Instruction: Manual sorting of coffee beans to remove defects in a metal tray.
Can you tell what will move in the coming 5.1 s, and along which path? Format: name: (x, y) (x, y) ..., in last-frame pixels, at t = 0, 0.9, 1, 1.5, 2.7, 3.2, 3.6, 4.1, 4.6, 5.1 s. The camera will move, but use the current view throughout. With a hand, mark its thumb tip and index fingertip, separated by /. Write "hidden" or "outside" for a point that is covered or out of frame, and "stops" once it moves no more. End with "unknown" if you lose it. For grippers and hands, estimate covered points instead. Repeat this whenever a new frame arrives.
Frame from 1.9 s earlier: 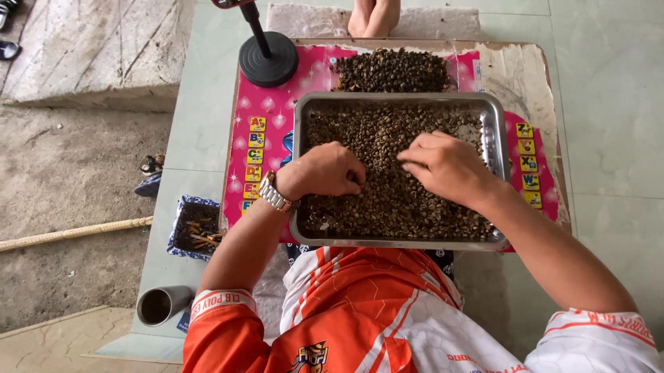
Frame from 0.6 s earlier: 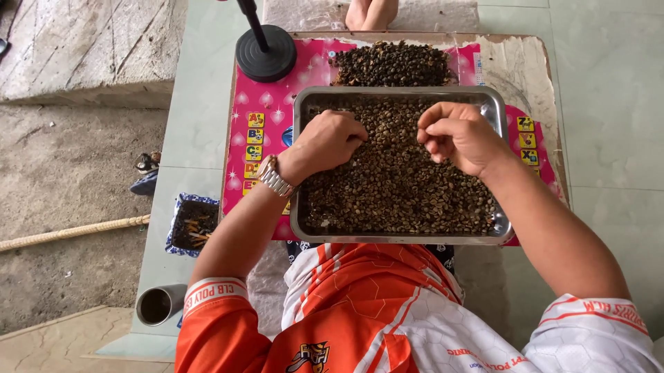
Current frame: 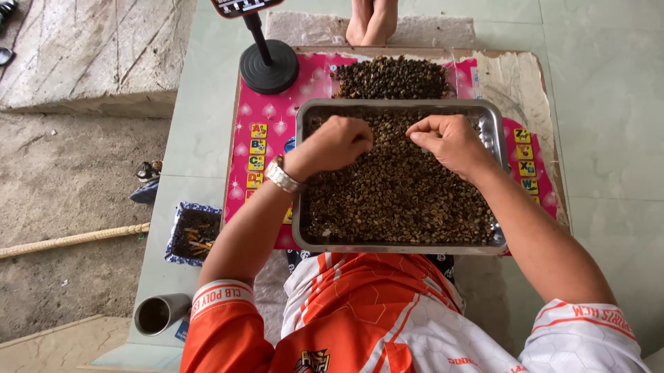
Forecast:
left hand: (369, 139)/(365, 144) (351, 151)/(352, 149) (351, 153)/(352, 150) (338, 134)/(349, 137) (353, 131)/(354, 134) (365, 149)/(372, 145) (360, 153)/(365, 150) (349, 153)/(353, 148) (355, 152)/(357, 152) (374, 98)/(368, 113)
right hand: (414, 137)/(409, 134) (396, 146)/(395, 141) (390, 148)/(390, 145) (381, 160)/(380, 161) (399, 161)/(394, 160) (402, 155)/(401, 156) (431, 134)/(417, 134) (377, 151)/(375, 147) (426, 114)/(433, 121) (462, 52)/(447, 75)

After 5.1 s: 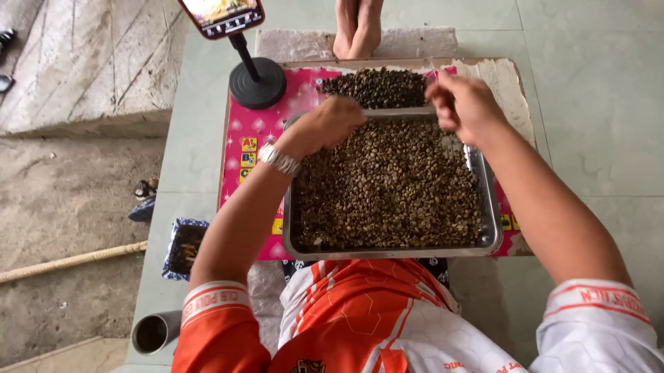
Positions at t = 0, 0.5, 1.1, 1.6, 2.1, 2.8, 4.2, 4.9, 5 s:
light brown coffee beans: (388, 186) (388, 186) (385, 198) (382, 197) (376, 195) (375, 204) (375, 197) (381, 196) (382, 195)
left hand: (364, 117)/(358, 130) (357, 120)/(359, 111) (341, 166)/(343, 159) (336, 165)/(338, 156) (332, 164)/(335, 157) (354, 200)/(357, 197) (351, 190)/(349, 189) stops
right hand: (445, 72)/(432, 93) (441, 131)/(440, 115) (421, 137)/(417, 137) (428, 167)/(413, 154) (395, 184)/(390, 180) (385, 189)/(380, 188) (388, 209)/(384, 211) (407, 176)/(399, 174) (411, 169)/(404, 167)

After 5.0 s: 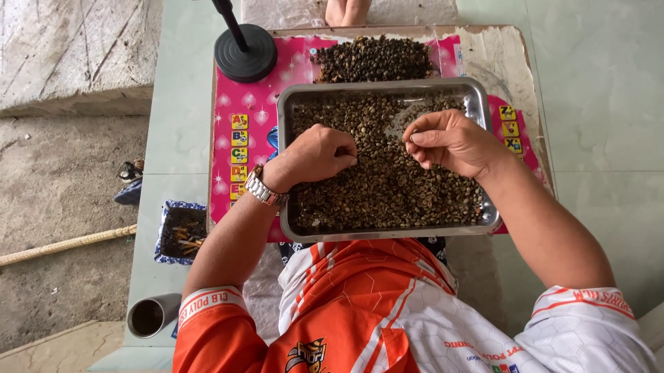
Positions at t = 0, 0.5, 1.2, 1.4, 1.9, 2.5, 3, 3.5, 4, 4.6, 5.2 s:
left hand: (353, 160)/(353, 160) (354, 159)/(354, 156) (346, 156)/(349, 152) (332, 161)/(335, 157) (295, 279)/(284, 290) (288, 269)/(286, 284) (285, 274)/(290, 274) (272, 270)/(277, 271) (283, 307)/(276, 298) (355, 264)/(359, 262) (374, 192)/(376, 193)
right hand: (417, 139)/(409, 137) (410, 118)/(404, 114) (420, 45)/(411, 33) (483, 67)/(472, 52) (483, 278)/(492, 279) (441, 283)/(439, 281) (440, 279)/(444, 280) (437, 277)/(441, 286) (452, 279)/(457, 281) (491, 216)/(491, 195) (424, 192)/(420, 185)

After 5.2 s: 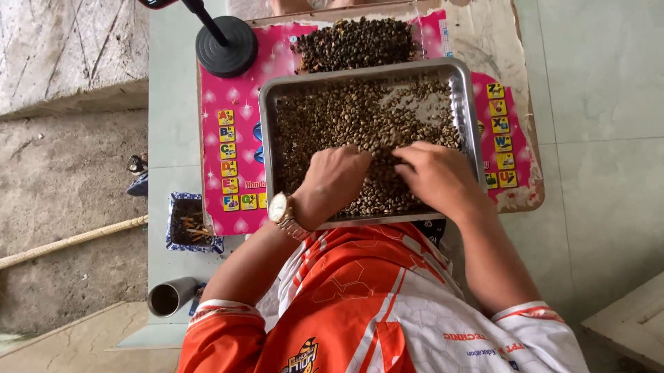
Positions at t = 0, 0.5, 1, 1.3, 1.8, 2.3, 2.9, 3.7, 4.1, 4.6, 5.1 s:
light brown coffee beans: (367, 143) (369, 134) (369, 134) (371, 130) (369, 134) (367, 131) (366, 131) (367, 128) stops
left hand: (353, 171)/(355, 171) (357, 186)/(359, 194) (374, 188)/(383, 194) (362, 153)/(374, 156) (342, 164)/(349, 170) (338, 162)/(336, 168) (360, 161)/(367, 165) (355, 164)/(350, 173) (349, 170)/(352, 176) (345, 177)/(346, 172) (330, 146)/(338, 155)
right hand: (398, 170)/(397, 163) (393, 178)/(389, 179) (405, 190)/(403, 188) (424, 167)/(422, 166) (407, 169)/(402, 163) (386, 156)/(389, 158) (429, 176)/(431, 180) (430, 144)/(431, 149) (403, 14)/(409, 26) (405, 187)/(401, 178) (412, 159)/(411, 155)

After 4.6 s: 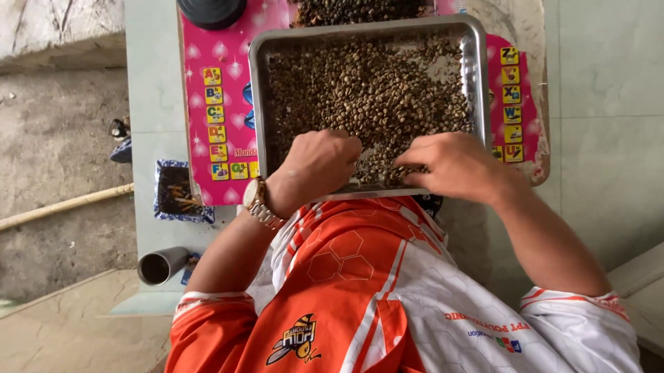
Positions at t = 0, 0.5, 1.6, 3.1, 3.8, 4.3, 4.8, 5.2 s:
left hand: (344, 164)/(345, 158) (328, 130)/(337, 140) (346, 129)/(345, 136) (276, 139)/(278, 134) (336, 177)/(334, 172) (332, 175)/(333, 169) (330, 177)/(332, 169) (330, 182)/(332, 170)
right hand: (408, 175)/(403, 165) (415, 145)/(414, 140) (394, 174)/(396, 159) (360, 122)/(352, 116) (389, 97)/(387, 93) (406, 101)/(399, 102) (433, 119)/(422, 113) (448, 99)/(445, 88)

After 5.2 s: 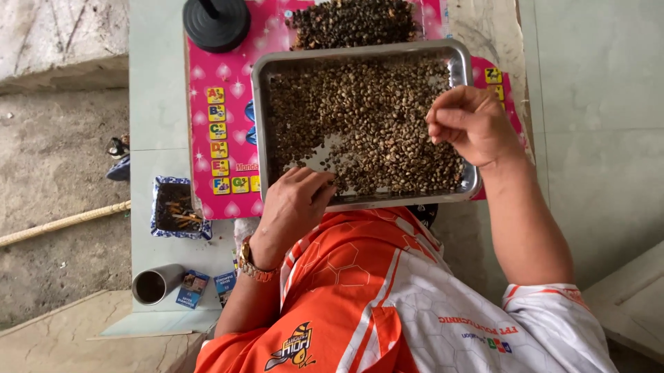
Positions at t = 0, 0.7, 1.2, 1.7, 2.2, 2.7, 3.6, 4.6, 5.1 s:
left hand: (332, 189)/(334, 178) (334, 189)/(330, 174) (331, 188)/(326, 174) (333, 190)/(331, 176) (342, 177)/(345, 177) (340, 159)/(338, 170) outside outside outside
right hand: (441, 114)/(438, 104) (451, 107)/(435, 101) (437, 9)/outside (432, 151)/(427, 142) (414, 148)/(406, 132) (403, 184)/(397, 167) (397, 176)/(395, 167) (391, 163)/(393, 143) (390, 173)/(391, 154)

